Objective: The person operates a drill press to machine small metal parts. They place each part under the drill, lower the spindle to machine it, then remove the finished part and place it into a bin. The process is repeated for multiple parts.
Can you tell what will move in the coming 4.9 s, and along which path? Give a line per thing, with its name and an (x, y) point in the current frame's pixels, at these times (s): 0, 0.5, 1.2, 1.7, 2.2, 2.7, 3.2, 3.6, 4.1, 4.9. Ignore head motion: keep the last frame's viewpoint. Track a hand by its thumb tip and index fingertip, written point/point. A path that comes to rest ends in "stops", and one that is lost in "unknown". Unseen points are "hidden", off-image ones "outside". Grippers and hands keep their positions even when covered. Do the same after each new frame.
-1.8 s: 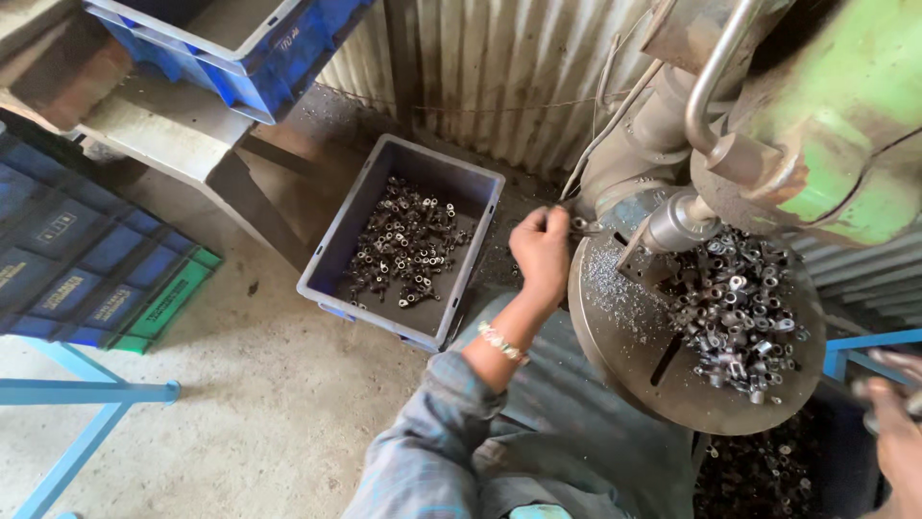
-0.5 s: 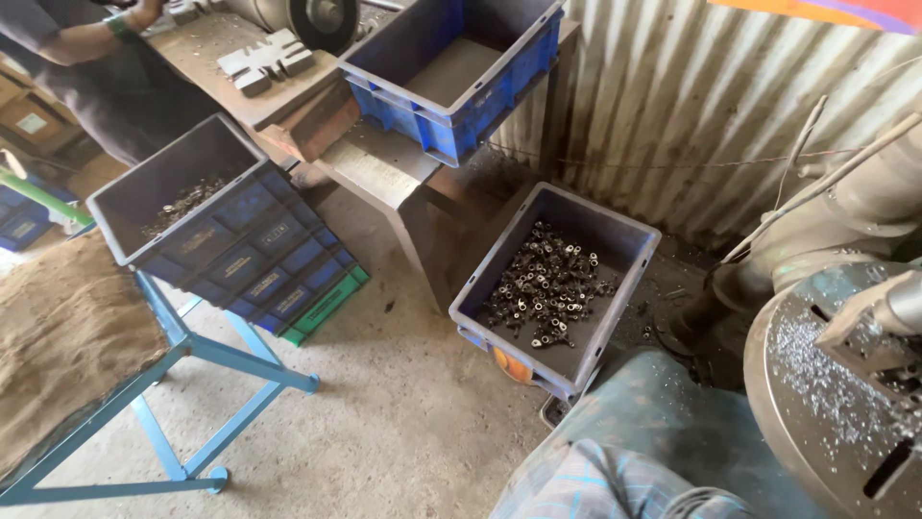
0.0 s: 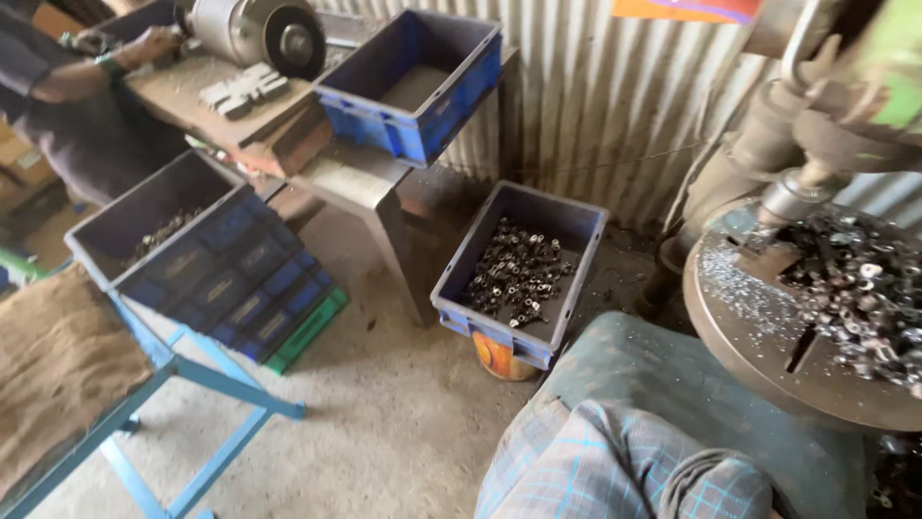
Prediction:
small metal part: hidden hidden hidden (699, 272) (717, 260) (724, 260) (711, 248) (713, 251) (719, 267) (733, 259)

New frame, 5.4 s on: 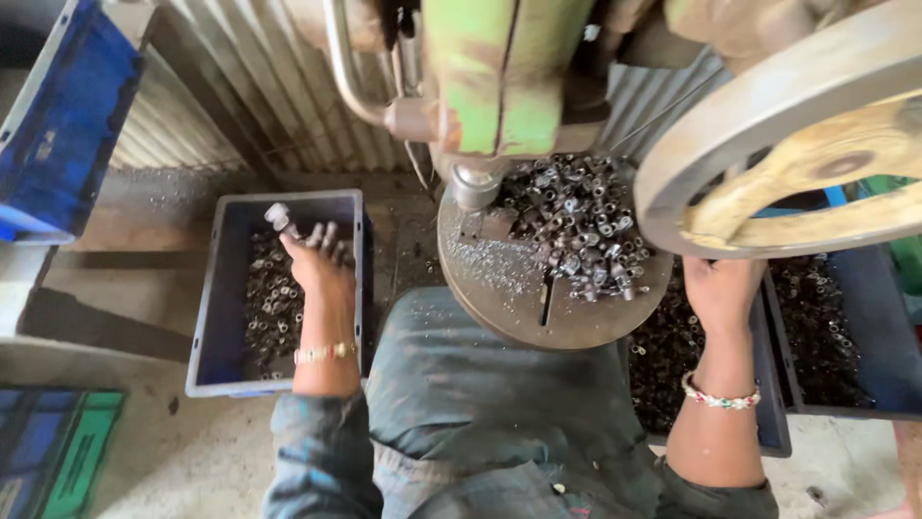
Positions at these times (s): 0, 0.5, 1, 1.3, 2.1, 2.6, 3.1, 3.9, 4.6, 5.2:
drill press feed lever: (735, 173) (729, 135) (729, 222) (731, 227) (766, 131) (726, 110) (732, 141) (754, 159) (724, 110) (747, 210)
small metal part: hidden hidden hidden hidden (462, 213) (465, 215) (431, 203) (454, 209) (469, 218) (331, 216)
left hand: (293, 226)/(323, 227) (568, 259)/(568, 232) (580, 262)/(589, 244) (597, 263)/(590, 247) (466, 212)/(465, 207) (466, 207)/(468, 214) (429, 190)/(432, 207) (438, 192)/(435, 208) (464, 203)/(466, 213) (315, 219)/(344, 221)
right hand: (688, 234)/(707, 207) (679, 226)/(692, 212) (692, 223)/(714, 205) (704, 223)/(712, 215) (696, 228)/(711, 223) (675, 107)/(686, 90) (684, 163)/(674, 161) (699, 225)/(696, 224) (667, 99)/(670, 99) (697, 225)/(701, 208)

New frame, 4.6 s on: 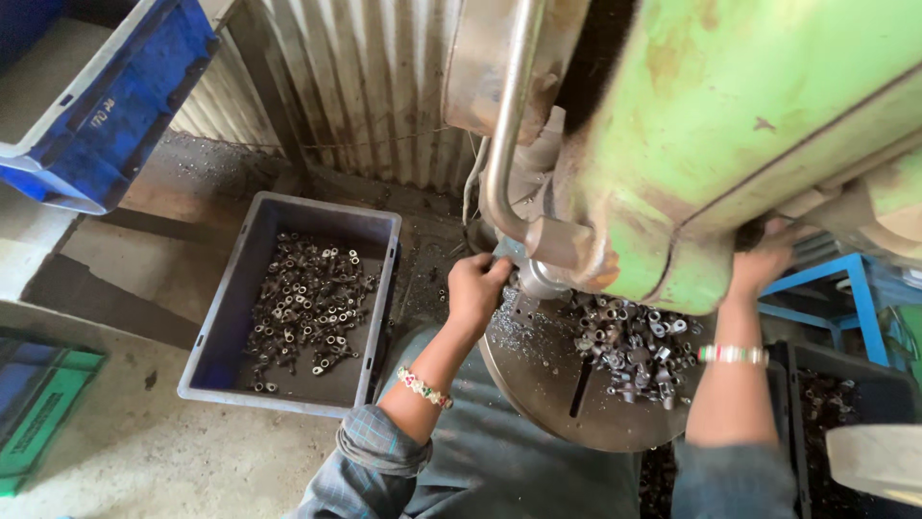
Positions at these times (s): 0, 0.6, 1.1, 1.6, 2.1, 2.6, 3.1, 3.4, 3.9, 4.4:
drill press feed lever: (800, 231) (808, 341) (793, 276) (813, 264) (833, 252) (818, 279) (788, 201) (832, 255) (836, 241) (807, 285)
small metal part: (510, 274) (371, 242) hidden hidden hidden hidden hidden hidden hidden hidden
small metal part: hidden hidden hidden (545, 318) (503, 270) (511, 270) (508, 269) (469, 253) (496, 264) (507, 275)
left hand: (509, 259)/(507, 267) (355, 242)/(382, 248) (592, 334)/(596, 316) (543, 328)/(531, 322) (493, 274)/(501, 255) (506, 268)/(513, 259) (506, 267)/(510, 262) (471, 242)/(470, 253) (488, 247)/(478, 264) (505, 262)/(502, 274)
right hand: (741, 204)/(743, 204) (750, 341)/(757, 324) (726, 325)/(753, 305) (724, 319)/(754, 303) (732, 317)/(760, 312) (747, 291)/(769, 278) (752, 183)/(750, 179) (746, 309)/(743, 303) (745, 322)/(743, 314) (743, 300)/(737, 291)

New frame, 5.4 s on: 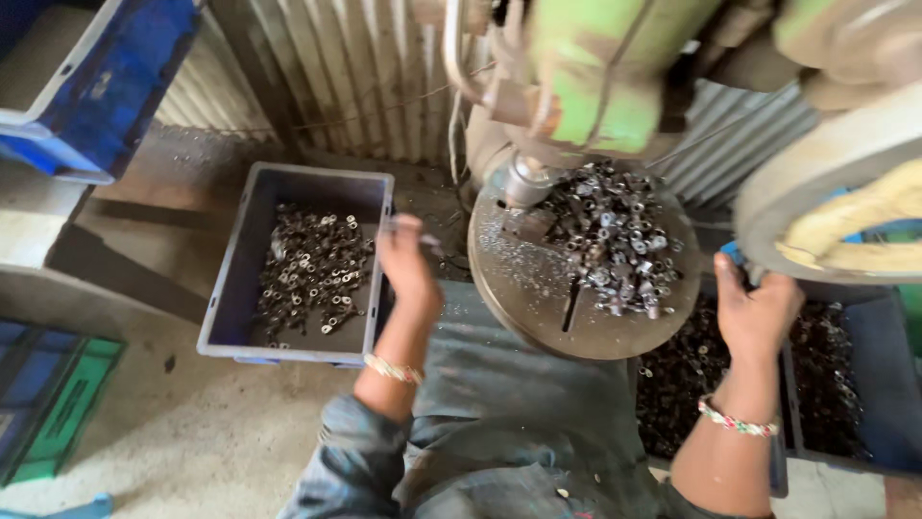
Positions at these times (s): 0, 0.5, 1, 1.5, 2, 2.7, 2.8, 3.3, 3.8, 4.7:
drill press feed lever: (755, 271) (753, 246) (751, 260) (803, 164) (775, 184) (785, 143) (780, 153) (757, 193) (779, 174) (775, 291)
small metal part: hidden (540, 244) (476, 242) (497, 213) (493, 207) (483, 202) (477, 194) (475, 203) (488, 208) (494, 204)
left hand: (412, 223)/(416, 227) (572, 261)/(549, 250) (471, 216)/(467, 219) (491, 203)/(492, 205) (489, 199)/(485, 203) (483, 187)/(477, 199) (478, 176)/(472, 189) (464, 174)/(463, 200) (487, 193)/(484, 209) (485, 177)/(481, 189)
right hand: (722, 258)/(746, 248) (712, 249)/(743, 238) (714, 249)/(736, 244) (713, 242)/(735, 237) (715, 201)/(732, 184) (708, 212)/(738, 184) (716, 250)/(740, 228) (712, 256)/(717, 246) (712, 239)/(726, 225) (732, 271)/(727, 274)

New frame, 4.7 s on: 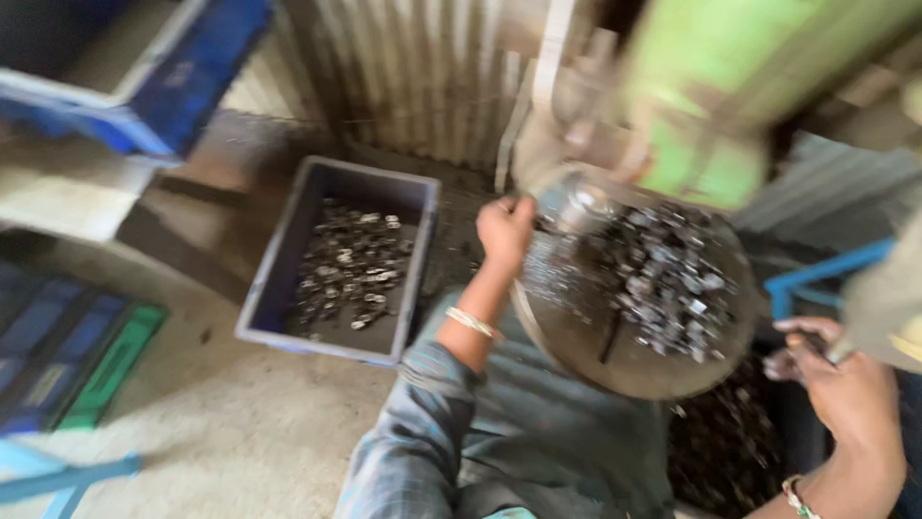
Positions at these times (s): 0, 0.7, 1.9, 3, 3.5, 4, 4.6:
drill press feed lever: (838, 349) hidden (768, 222) hidden (800, 164) (732, 216) (847, 229)
left hand: (535, 194)/(529, 204) (523, 295)/(514, 299) (582, 343)/(575, 302) (492, 230)/(495, 235) unknown
right hand: (791, 321)/(784, 323) (739, 314)/(766, 302) (739, 280)/(775, 269) (731, 288)/(765, 278) (785, 150)/(812, 138) (725, 293)/(736, 271) (776, 280)/(769, 271)

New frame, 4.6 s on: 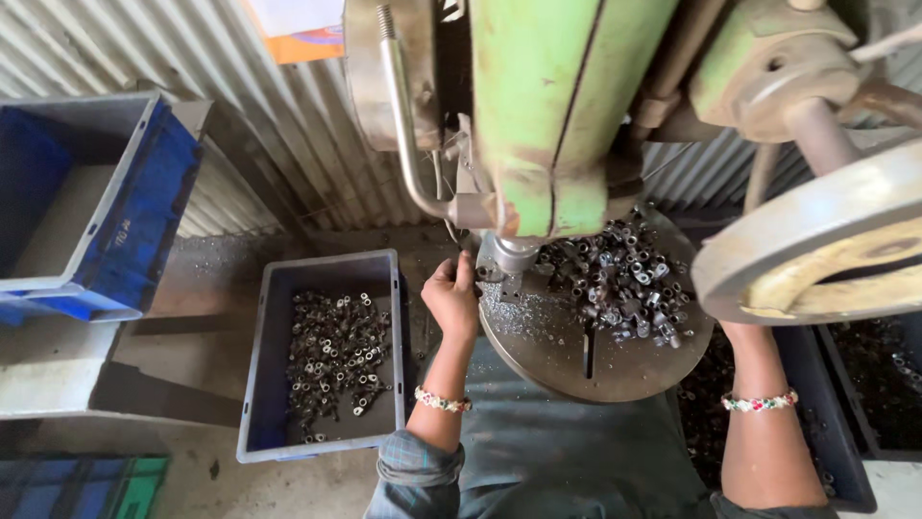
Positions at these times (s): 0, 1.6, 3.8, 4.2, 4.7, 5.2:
drill press feed lever: (759, 180) hidden hidden (721, 237) (731, 240) (742, 244)
small metal part: (483, 271) (507, 244) (399, 287) (393, 292) hidden hidden
left hand: (462, 254)/(470, 276) (505, 237)/(504, 243) (379, 294)/(380, 298) (356, 305)/(370, 315) (584, 347)/(575, 330) (588, 324)/(584, 307)
right hand: (720, 244)/(711, 238) (702, 228)/(699, 232) unknown

